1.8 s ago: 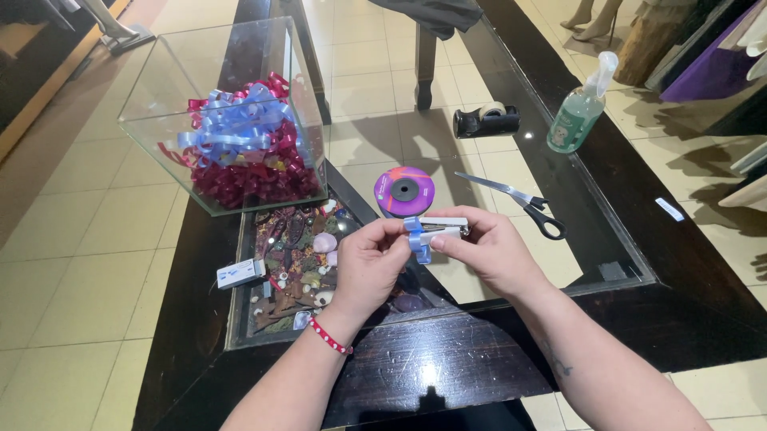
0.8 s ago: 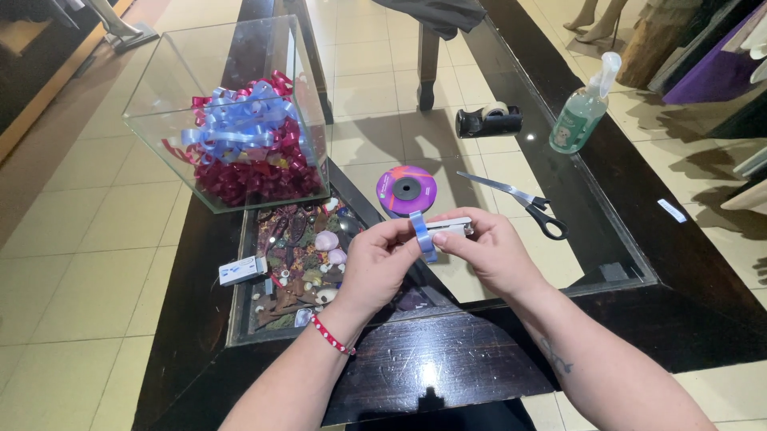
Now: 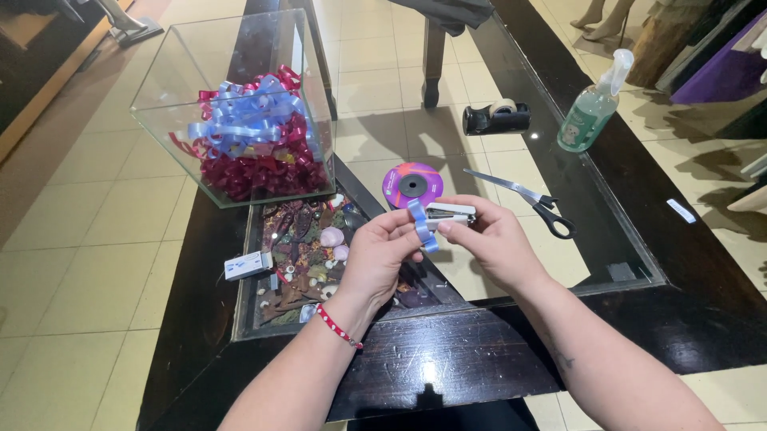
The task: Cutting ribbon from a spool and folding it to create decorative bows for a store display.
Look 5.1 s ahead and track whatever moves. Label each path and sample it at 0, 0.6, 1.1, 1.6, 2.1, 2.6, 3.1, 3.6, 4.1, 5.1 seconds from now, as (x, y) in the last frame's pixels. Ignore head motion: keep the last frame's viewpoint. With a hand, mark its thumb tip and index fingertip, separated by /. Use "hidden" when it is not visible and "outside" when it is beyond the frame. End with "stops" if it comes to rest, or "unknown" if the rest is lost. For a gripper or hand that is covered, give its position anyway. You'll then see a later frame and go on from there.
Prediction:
small white stapler: (451, 215) (548, 166) (567, 174) (572, 184) stops
black-handled scissors: (531, 198) (531, 198) (531, 198) (520, 191) (432, 247) (422, 223) (419, 238) (416, 211) (366, 271) (368, 248)
blue ribbon bow: (422, 225) (407, 224) (379, 208) (384, 212) (408, 219) (382, 209) (391, 214) (353, 189) (306, 178) (327, 184)
left hand: (433, 228)/(426, 209) (418, 221)/(415, 214) (381, 201)/(383, 198) (391, 208)/(402, 201) (416, 211)/(424, 205) (384, 194)/(393, 194) (391, 204)/(401, 198) (350, 180)/(355, 173) (296, 171)/(304, 159) (321, 177)/(330, 166)
right hand: (439, 228)/(439, 197) (537, 176)/(550, 151) (559, 180)/(571, 167) (521, 204)/(525, 194) (436, 251)/(441, 226) (445, 231)/(445, 214) (433, 241)/(430, 214) (447, 226)/(436, 196) (414, 275)/(395, 248) (411, 265)/(395, 240)

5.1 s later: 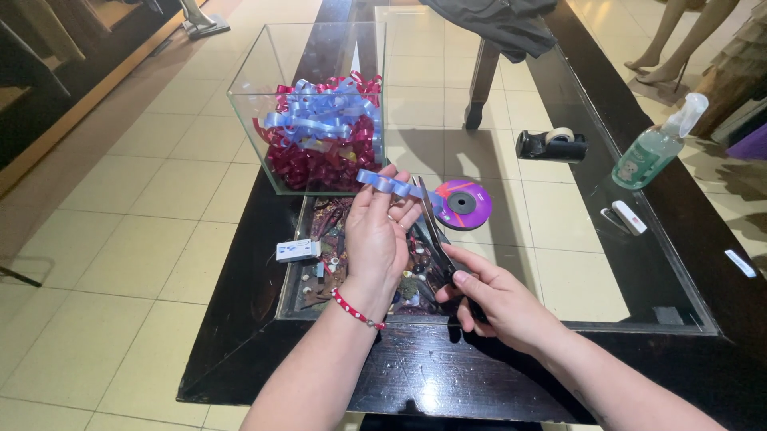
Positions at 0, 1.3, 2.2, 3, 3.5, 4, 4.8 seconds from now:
black-handled scissors: (440, 245) (571, 215) (588, 220) stops
blue ribbon bow: (386, 184) (317, 54) hidden hidden hidden hidden hidden
purple ribbon spool: (461, 204) (461, 204) (461, 204) (470, 190) (478, 175) stops
blue ribbon strip: hidden (478, 247) (478, 247) (490, 241) (499, 246) (505, 263) (496, 246)
left hand: (383, 177)/(391, 169) (302, 54)/(315, 54) (458, 261)/(452, 258) (459, 252)/(460, 218) (466, 278)/(449, 261) (507, 264)/(511, 250) (491, 257)/(494, 246)
right hand: (457, 274)/(441, 248) (576, 227)/(579, 228) (495, 253)/(491, 236) (537, 242)/(539, 247) (528, 249)/(529, 256) (505, 264)/(504, 270) (504, 250)/(507, 245)

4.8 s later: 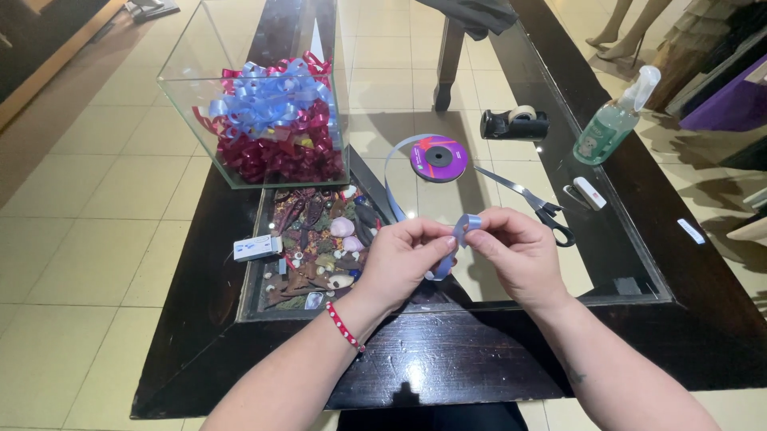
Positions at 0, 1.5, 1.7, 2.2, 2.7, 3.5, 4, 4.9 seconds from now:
blue ribbon strip: (461, 230) (439, 239) (446, 243) (448, 244) (434, 232) (446, 251) (445, 246) (451, 242)
left hand: (456, 242)/(458, 231) (442, 228)/(447, 229) (446, 231)/(453, 229) (453, 239)/(453, 231) (442, 229)/(441, 227) (458, 250)/(453, 250) (453, 236)/(452, 232) (446, 234)/(449, 231)
right hand: (467, 234)/(470, 229) (454, 237)/(456, 238) (455, 236)/(459, 244) (460, 231)/(462, 241) (442, 251)/(447, 257) (460, 238)/(460, 244) (454, 237)/(450, 243) (457, 235)/(452, 239)

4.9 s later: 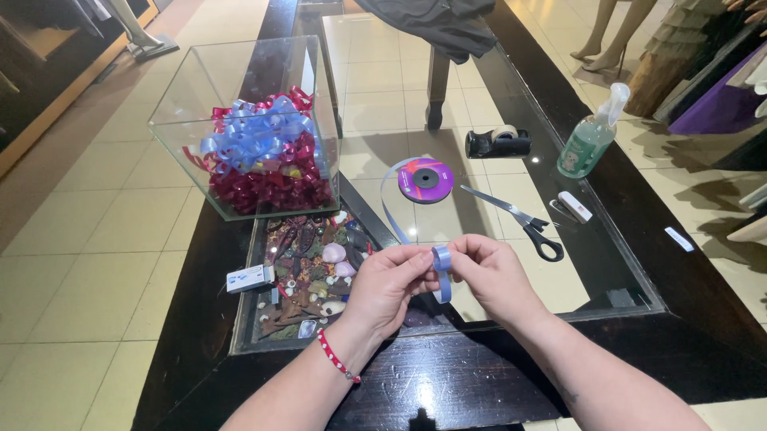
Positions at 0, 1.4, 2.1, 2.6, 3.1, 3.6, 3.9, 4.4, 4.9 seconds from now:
blue ribbon strip: (441, 261) (430, 262) (426, 259) (404, 247) (429, 271) (432, 276) (434, 275) (426, 258) (429, 260)
left hand: (433, 254)/(436, 251) (435, 255)/(436, 253) (433, 251)/(432, 249) (408, 235)/(410, 237) (434, 268)/(433, 266) (440, 274)/(439, 272) (440, 272)/(440, 269) (434, 256)/(431, 251) (432, 257)/(430, 254)
right hand: (443, 255)/(439, 259) (433, 257)/(432, 262) (437, 252)/(433, 249) (435, 263)/(432, 265) (446, 249)/(437, 254) (448, 249)/(438, 252) (454, 237)/(446, 238) (440, 251)/(434, 247) (456, 239)/(451, 233)

